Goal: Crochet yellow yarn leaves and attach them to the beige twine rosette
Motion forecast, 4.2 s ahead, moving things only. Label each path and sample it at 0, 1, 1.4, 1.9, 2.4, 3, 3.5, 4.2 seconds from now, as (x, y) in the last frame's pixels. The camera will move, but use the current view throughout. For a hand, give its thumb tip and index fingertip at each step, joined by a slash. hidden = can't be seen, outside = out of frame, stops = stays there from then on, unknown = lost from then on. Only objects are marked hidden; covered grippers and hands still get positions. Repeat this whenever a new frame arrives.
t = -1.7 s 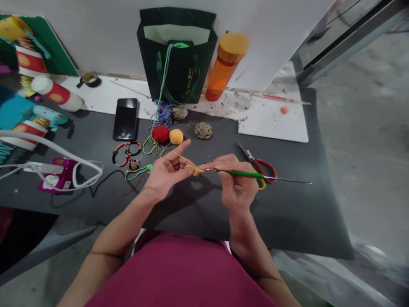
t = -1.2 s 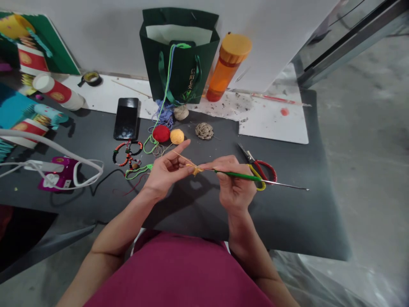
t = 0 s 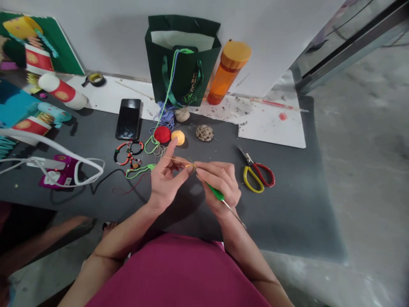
green-handled crochet hook: (217, 194) (227, 169) (225, 177) (232, 174) (229, 166) (218, 187) (220, 183) (232, 168)
yellow crochet piece with working yarn: (192, 168) (197, 175) (196, 174) (196, 175) (197, 178) (195, 175) (196, 176) (192, 178)
left hand: (196, 168)/(181, 138) (197, 175)/(196, 150) (197, 172)/(190, 145) (195, 174)/(189, 144) (196, 175)/(194, 149) (195, 173)/(188, 145) (197, 174)/(188, 144) (192, 174)/(194, 151)
right hand: (199, 176)/(195, 172) (213, 168)/(209, 167) (201, 173)/(199, 171) (213, 171)/(213, 169) (218, 166)/(213, 168) (200, 177)/(199, 174) (201, 176)/(200, 173) (222, 168)/(215, 169)

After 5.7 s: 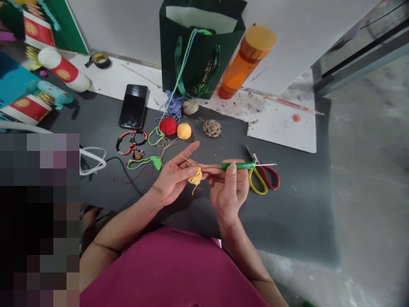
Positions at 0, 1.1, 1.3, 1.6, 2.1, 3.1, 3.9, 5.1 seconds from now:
green-handled crochet hook: (240, 165) (230, 180) (223, 183) (237, 173) (238, 162) (188, 169) (184, 173) (180, 174)
yellow crochet piece with working yarn: (196, 177) (202, 175) (201, 175) (200, 176) (197, 181) (172, 182) (169, 182) (167, 183)
left hand: (199, 170)/(200, 144) (201, 171)/(192, 140) (202, 171)/(198, 144) (201, 172)/(201, 146) (201, 177)/(207, 152) (164, 170)/(160, 152) (165, 169)/(163, 155) (165, 169)/(163, 158)
right hand: (231, 164)/(223, 166) (206, 173)/(205, 170) (204, 173)/(204, 170) (219, 171)/(216, 166) (230, 162)/(221, 164) (175, 177)/(174, 169) (172, 180)/(172, 171) (168, 184)/(174, 190)

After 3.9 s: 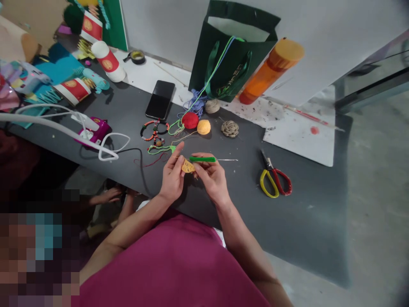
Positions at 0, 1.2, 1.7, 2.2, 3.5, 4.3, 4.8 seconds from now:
green-handled crochet hook: (203, 159) (201, 159) (202, 160) (205, 162) (227, 176) (231, 168) (235, 166)
yellow crochet piece with working yarn: (188, 167) (186, 167) (188, 166) (191, 167) (207, 181) (211, 174) (213, 171)
left hand: (186, 154)/(184, 143) (186, 154)/(184, 145) (189, 155)/(186, 146) (190, 155)/(186, 147) (209, 175)/(203, 148) (210, 176)/(201, 142) (212, 174)/(193, 137)
right hand: (192, 163)/(192, 158) (189, 165)/(192, 175) unknown

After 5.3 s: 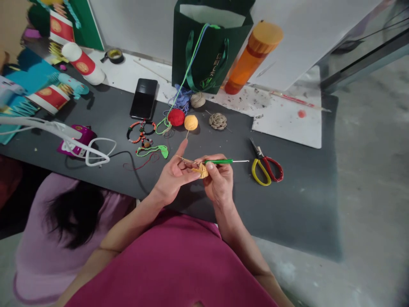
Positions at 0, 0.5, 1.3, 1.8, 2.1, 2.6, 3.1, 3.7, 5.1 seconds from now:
green-handled crochet hook: (219, 162) (215, 162) (219, 162) (226, 163) (223, 163) (217, 167) (237, 166) (231, 166) (222, 155)
yellow crochet piece with working yarn: (203, 171) (202, 174) (209, 174) (217, 176) (215, 175) (210, 181) (225, 182) (220, 181) (204, 164)
small finished yellow crochet leaf: hidden hidden hidden (147, 160) (149, 161) (162, 163) (192, 151) (195, 149) (195, 149)
left hand: (200, 175)/(189, 140) (200, 176)/(197, 150) (187, 198)/(193, 171) (142, 194)/(146, 190) (149, 167)/(152, 157) (166, 147)/(164, 153) (186, 147)/(197, 136) (197, 159)/(201, 144) (202, 167)/(197, 129)
right hand: (206, 162)/(206, 161) (205, 166)/(204, 163) (214, 165)/(214, 162) (222, 166)/(222, 162) (220, 166)/(219, 163) (215, 171)/(214, 167) (231, 172)/(228, 169) (226, 171)/(223, 168) (206, 154)/(209, 153)

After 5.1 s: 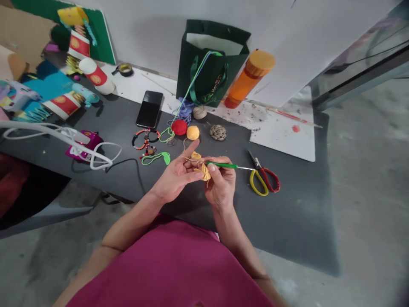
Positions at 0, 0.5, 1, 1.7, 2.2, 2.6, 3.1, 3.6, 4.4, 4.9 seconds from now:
green-handled crochet hook: (222, 165) (214, 163) (214, 165) (242, 156) (249, 160) (251, 163) (249, 161) (252, 162) (251, 164) (236, 178)
yellow crochet piece with working yarn: (205, 172) (195, 175) (198, 175) (208, 172) (208, 172) (209, 172) (209, 172) (209, 171) (208, 170) (203, 165)
left hand: (204, 175)/(200, 140) (194, 177)/(191, 144) (195, 177)/(193, 149) (206, 170)/(206, 145) (206, 167)/(203, 146) (207, 168)/(203, 146) (206, 169)/(204, 144) (205, 168)/(203, 143) (206, 167)/(200, 142) (204, 168)/(194, 141)
right hand: (208, 164)/(210, 163) (199, 165)/(198, 164) (202, 164)/(202, 164) (231, 158)/(225, 160) (233, 162)/(229, 162) (232, 164)/(231, 163) (231, 164)/(229, 164) (233, 164)/(232, 163) (228, 164)/(227, 165) (212, 171)/(209, 165)

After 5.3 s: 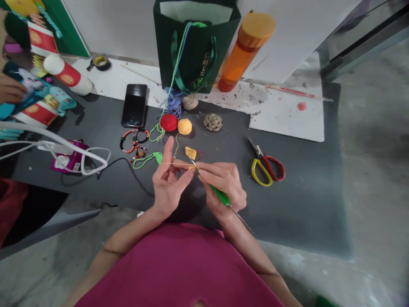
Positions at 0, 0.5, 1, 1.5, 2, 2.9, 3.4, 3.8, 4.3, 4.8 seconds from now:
green-handled crochet hook: (220, 195) (238, 180) (243, 169) (235, 159) (237, 161) (247, 173) (239, 168) (231, 192) (229, 169) (240, 163)
yellow crochet piece with working yarn: (196, 170) (198, 171) (198, 170) (198, 172) (201, 173) (199, 171) (206, 175) stops
small finished yellow crochet leaf: (190, 153) (190, 153) (190, 153) (190, 153) (164, 160) (150, 161) stops
left hand: (196, 169)/(177, 138) (197, 169)/(189, 143) (195, 168)/(185, 140) (195, 170)/(190, 143) (199, 172)/(195, 141) (197, 168)/(192, 141) (205, 178)/(187, 135) (206, 175)/(176, 132) (206, 178)/(191, 138) (203, 176)/(195, 138)
right hand: (200, 176)/(197, 175) (215, 175)/(213, 172) (221, 168)/(219, 166) (223, 160)/(219, 161) (222, 161)/(219, 161) (226, 171)/(226, 169) (225, 166)/(223, 166) (207, 176)/(210, 173) (217, 166)/(214, 166) (228, 163)/(223, 165)

